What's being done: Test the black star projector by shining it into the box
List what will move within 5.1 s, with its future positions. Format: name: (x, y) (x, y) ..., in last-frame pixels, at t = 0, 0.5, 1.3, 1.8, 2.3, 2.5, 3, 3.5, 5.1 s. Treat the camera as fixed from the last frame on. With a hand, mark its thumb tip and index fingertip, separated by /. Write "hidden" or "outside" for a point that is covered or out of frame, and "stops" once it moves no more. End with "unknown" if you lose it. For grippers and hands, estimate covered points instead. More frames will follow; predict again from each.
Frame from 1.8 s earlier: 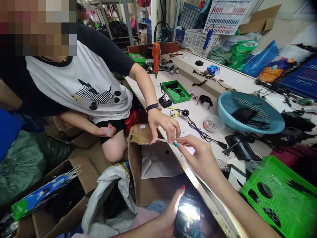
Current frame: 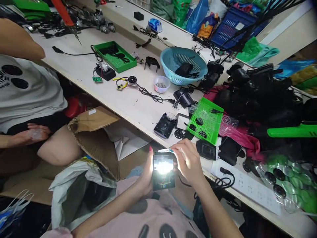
black star projector: (163, 172) (164, 171) (167, 183) (160, 181) (164, 188) (163, 190) (162, 190) (160, 197) (157, 196)
clear round plastic lens: (165, 151) (164, 153) (158, 162) (155, 167) (155, 175) (155, 178) (153, 179) (152, 186) (149, 186)
left hand: (152, 147)/(171, 157) (154, 148)/(170, 159) (157, 154)/(178, 165) (147, 163)/(167, 172) (149, 170)/(167, 178) (148, 172)/(166, 181) (148, 175)/(165, 177) (148, 180)/(163, 189) (151, 185)/(160, 183)
right hand: (177, 149)/(172, 152) (173, 150)/(170, 154) (150, 147)/(160, 163) (189, 206)/(173, 201) outside outside outside outside outside

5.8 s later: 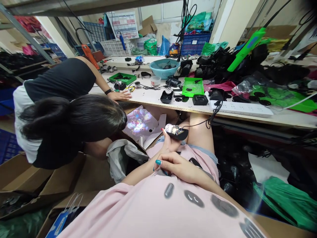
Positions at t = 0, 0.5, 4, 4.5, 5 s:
right hand: (156, 163)/(152, 171) (155, 163)/(152, 172) (153, 164)/(151, 172) (153, 164)/(152, 174) (155, 162)/(156, 145)

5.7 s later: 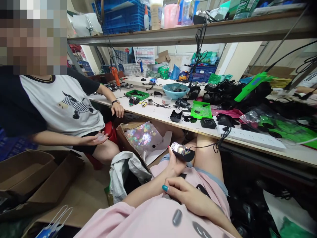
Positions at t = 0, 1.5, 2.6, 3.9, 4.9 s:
right hand: (163, 186)/(172, 197) (162, 187)/(159, 201) (161, 187)/(160, 201) (161, 188)/(163, 202) (160, 187)/(163, 203)

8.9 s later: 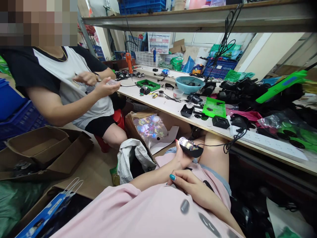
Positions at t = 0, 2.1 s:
black star projector: (191, 147) (184, 128)
clear round plastic lens: (182, 141) (179, 122)
left hand: (178, 139)/(191, 140) (178, 118)/(181, 122)
right hand: (170, 174)/(167, 186) (238, 111)/(232, 116)

